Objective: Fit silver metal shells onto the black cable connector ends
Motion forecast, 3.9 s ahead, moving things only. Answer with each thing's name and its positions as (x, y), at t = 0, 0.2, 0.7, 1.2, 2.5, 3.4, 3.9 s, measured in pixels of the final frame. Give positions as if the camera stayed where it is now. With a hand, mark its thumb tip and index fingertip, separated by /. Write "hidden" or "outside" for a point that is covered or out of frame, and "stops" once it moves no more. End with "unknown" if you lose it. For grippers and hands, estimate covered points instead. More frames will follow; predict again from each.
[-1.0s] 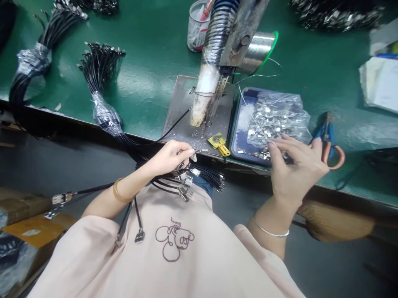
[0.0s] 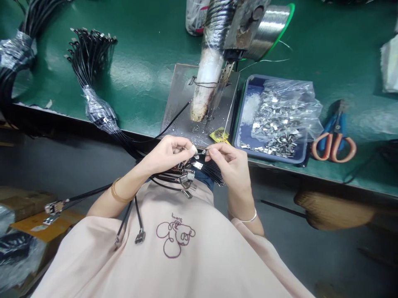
bundle of black cables with connectors: (177, 174) (178, 175) (179, 176) (179, 175) (179, 175) (181, 170) (167, 174)
left hand: (199, 153)/(190, 160) (204, 159)/(194, 159) (208, 158)/(193, 165) (206, 159)/(196, 162) (203, 156)/(199, 161) (183, 136)/(184, 150) unknown
right hand: (206, 146)/(204, 155) (207, 147)/(205, 157) (209, 151)/(207, 160) (208, 151)/(203, 152) (209, 149)/(201, 152) (212, 152)/(209, 150) (214, 155)/(214, 150)

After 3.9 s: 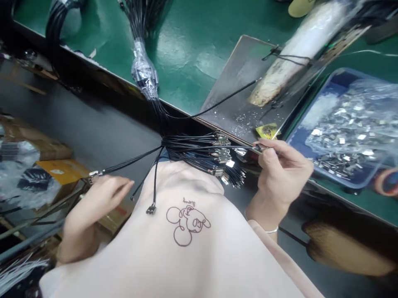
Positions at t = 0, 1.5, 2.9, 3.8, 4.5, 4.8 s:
bundle of black cables with connectors: (196, 153) (221, 161) (223, 155) (222, 146) (224, 144) (225, 143)
small silver metal shell: (257, 147) (267, 146) (259, 135) (257, 123) (261, 122) (262, 122)
right hand: (263, 146)/(263, 142) (271, 140)/(260, 145) (266, 132)/(259, 136) (261, 129)/(257, 133) (265, 128)/(262, 131) (264, 128)/(262, 131)

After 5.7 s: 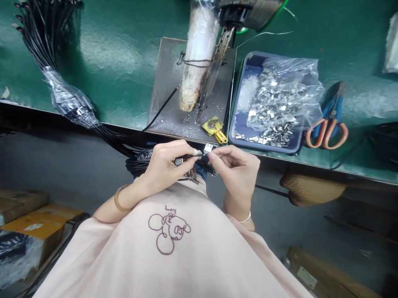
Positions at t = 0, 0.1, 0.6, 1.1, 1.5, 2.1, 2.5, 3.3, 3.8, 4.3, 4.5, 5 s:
bundle of black cables with connectors: (174, 168) (174, 169) (174, 168) (174, 169) (173, 169) (175, 170) (177, 170) (176, 173) (176, 176) (174, 176) (170, 178) (169, 178)
small silver metal shell: (208, 149) (208, 149) (208, 151) (209, 148) (210, 148) (214, 155) (212, 157) (204, 158) (203, 161) hidden hidden hidden
left hand: (197, 156)/(200, 158) (198, 156)/(200, 158) (200, 156)/(202, 157) (201, 156)/(201, 156) (200, 157)/(203, 158) (203, 160)/(205, 160) (203, 162)/(204, 161) (202, 161)/(193, 161) (208, 167)/(199, 165) (188, 149)/(182, 149) (187, 151)/(180, 149) (191, 153)/(184, 151)
right hand: (207, 153)/(207, 157) (207, 152)/(207, 158) (213, 154)/(209, 151) (211, 160)/(211, 160) (205, 156)/(207, 158) (211, 169)/(211, 170) (214, 157)/(211, 151) (207, 154)/(202, 160) (204, 160)/(203, 165) (247, 130)/(247, 128) (236, 131)/(236, 128) (235, 133)/(237, 134)

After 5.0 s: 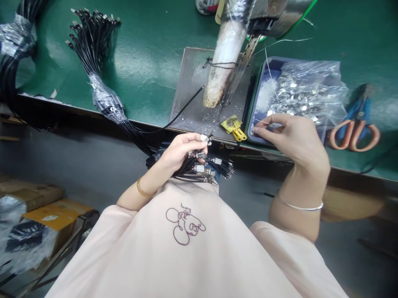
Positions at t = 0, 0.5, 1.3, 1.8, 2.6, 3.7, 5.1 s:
small silver metal shell: (254, 130) (270, 132) (222, 142) (229, 141) (233, 143) (221, 143) (220, 146)
left hand: (213, 145)/(205, 144) (220, 147)/(207, 146) (218, 148)/(210, 149) (220, 148)/(212, 150) (218, 147)/(210, 149) (214, 148)/(213, 151) (222, 146)/(210, 153)
right hand: (254, 131)/(257, 132) (271, 131)/(274, 133) (223, 143)/(226, 143) (228, 142)/(228, 143) (237, 145)/(229, 146) (223, 146)/(220, 144) (220, 141)/(218, 151)

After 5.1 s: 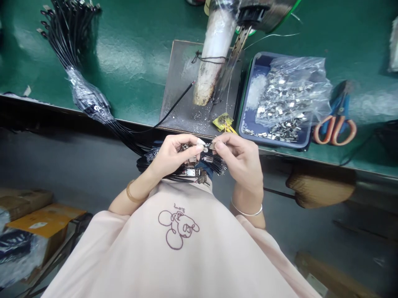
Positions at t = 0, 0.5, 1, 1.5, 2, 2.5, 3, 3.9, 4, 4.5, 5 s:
bundle of black cables with connectors: (182, 169) (180, 168) (181, 168) (181, 169) (181, 169) (181, 169) (182, 168) (183, 166) (183, 166) (188, 160) (189, 155)
small silver metal shell: (212, 146) (231, 145) (213, 146) (213, 146) (212, 145) (218, 143) (215, 147) (209, 139) (209, 138) (229, 127) (221, 130)
left hand: (213, 147)/(202, 154) (210, 149)/(204, 151) (210, 151)/(206, 153) (211, 152)/(205, 157) (212, 152)/(205, 156) (212, 150)/(207, 156) (212, 150)/(206, 147) (216, 142)/(200, 141) (216, 140)/(200, 139) (213, 131)/(198, 133) (214, 125)/(197, 127)
right hand: (211, 141)/(210, 151) (231, 141)/(225, 146) (216, 147)/(213, 151) (215, 150)/(212, 155) (215, 149)/(214, 155) (221, 145)/(218, 140) (214, 143)/(213, 149) (212, 139)/(209, 143) (211, 138)/(208, 141) (223, 131)/(224, 128) (221, 131)/(218, 134)

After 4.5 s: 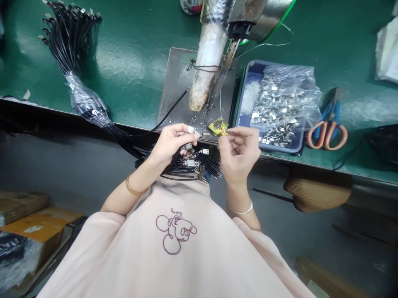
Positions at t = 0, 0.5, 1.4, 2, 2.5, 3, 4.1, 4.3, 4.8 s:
bundle of black cables with connectors: (183, 164) (185, 159) (186, 155) (185, 153) (184, 154) (184, 154) (183, 154) (183, 154) (183, 160)
small silver metal shell: (224, 132) (216, 135) (206, 125) (206, 123) (206, 125) (206, 125) (207, 124) (207, 125) (209, 132)
left hand: (207, 136)/(193, 138) (209, 130)/(193, 132) (213, 126)/(194, 129) (213, 121)/(195, 126) (209, 123)/(195, 127) (208, 125)/(196, 127) (211, 124)/(196, 127) (211, 125)/(197, 129) (211, 137)/(201, 136)
right hand: (218, 136)/(219, 133) (216, 136)/(213, 138) (207, 131)/(207, 134) (207, 127)/(207, 132) (208, 128)/(207, 132) (207, 129)/(207, 133) (208, 126)/(207, 132) (208, 128)/(207, 134) (212, 135)/(211, 139)

